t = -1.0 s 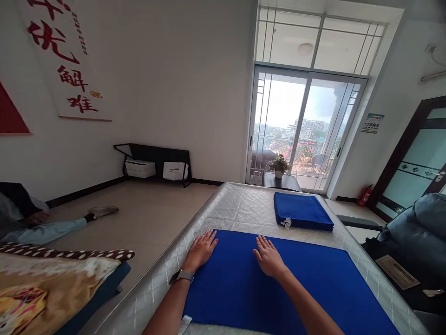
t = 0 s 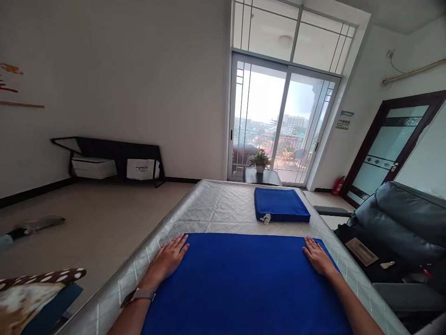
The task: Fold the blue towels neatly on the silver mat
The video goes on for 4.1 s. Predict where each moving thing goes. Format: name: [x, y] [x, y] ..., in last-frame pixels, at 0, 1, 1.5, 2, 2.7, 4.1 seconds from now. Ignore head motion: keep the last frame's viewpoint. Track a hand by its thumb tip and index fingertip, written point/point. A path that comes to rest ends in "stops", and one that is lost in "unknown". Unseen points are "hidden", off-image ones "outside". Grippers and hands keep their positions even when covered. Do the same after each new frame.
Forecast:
left hand: [182, 250]/[186, 238] [186, 246]/[188, 236] [185, 247]/[188, 236] [184, 249]/[188, 238] [191, 245]/[193, 233] [206, 253]/[208, 240]
right hand: [303, 249]/[304, 239] [285, 243]/[286, 233] [194, 259]/[201, 243] [271, 249]/[273, 237] [313, 249]/[315, 240] [334, 274]/[331, 264]

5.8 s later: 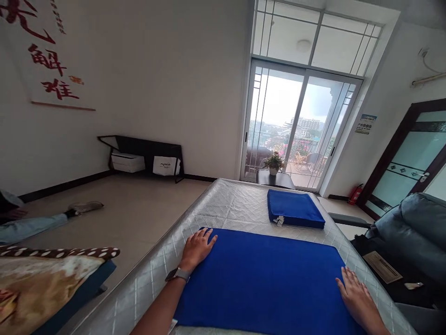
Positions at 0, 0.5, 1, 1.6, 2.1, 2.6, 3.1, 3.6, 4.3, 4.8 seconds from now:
right hand: [343, 290]/[339, 282] [232, 252]/[236, 238] [291, 250]/[293, 240] [325, 256]/[327, 249] [326, 256]/[330, 248] [275, 249]/[273, 239] [237, 249]/[240, 236] [316, 253]/[314, 244] [330, 256]/[329, 247] [292, 246]/[287, 236]

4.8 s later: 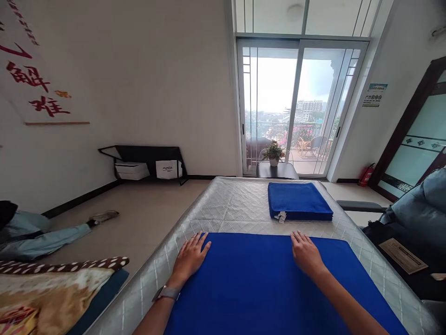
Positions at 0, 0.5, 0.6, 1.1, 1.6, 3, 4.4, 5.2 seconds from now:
right hand: [296, 246]/[291, 234] [234, 258]/[237, 241] [247, 255]/[248, 240] [334, 249]/[331, 239] [341, 250]/[340, 239] [329, 253]/[327, 241] [238, 272]/[251, 253] [309, 268]/[314, 251]

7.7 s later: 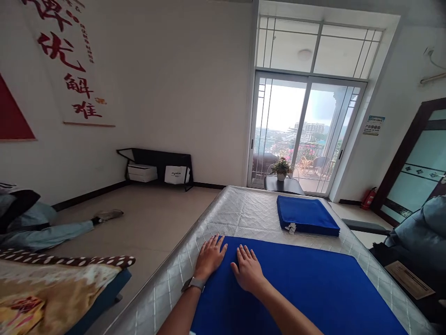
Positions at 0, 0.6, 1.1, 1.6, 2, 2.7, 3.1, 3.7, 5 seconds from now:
right hand: [234, 263]/[238, 248] [239, 255]/[243, 242] [284, 256]/[286, 245] [332, 261]/[334, 251] [339, 262]/[341, 253] [272, 262]/[272, 248] [264, 264]/[265, 249] [348, 267]/[349, 257] [260, 256]/[262, 244]

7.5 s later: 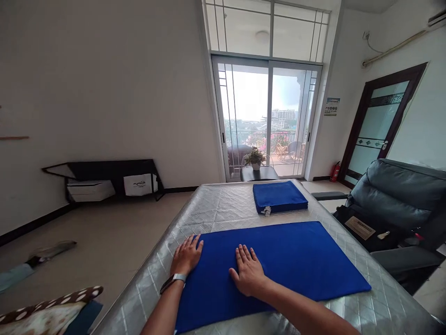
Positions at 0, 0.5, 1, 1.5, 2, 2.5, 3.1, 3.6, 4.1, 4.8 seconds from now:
left hand: [200, 243]/[199, 235] [200, 242]/[198, 235] [200, 243]/[199, 235] [200, 243]/[199, 235] [200, 245]/[198, 235] [198, 246]/[196, 237] [197, 248]/[197, 238] [199, 247]/[197, 238] [279, 245]/[279, 242] unknown
right hand: [229, 268]/[236, 249] [308, 249]/[313, 238] [322, 248]/[325, 237] [239, 278]/[240, 255] [257, 283]/[258, 258] [336, 257]/[335, 245] [317, 221]/[315, 220] stops

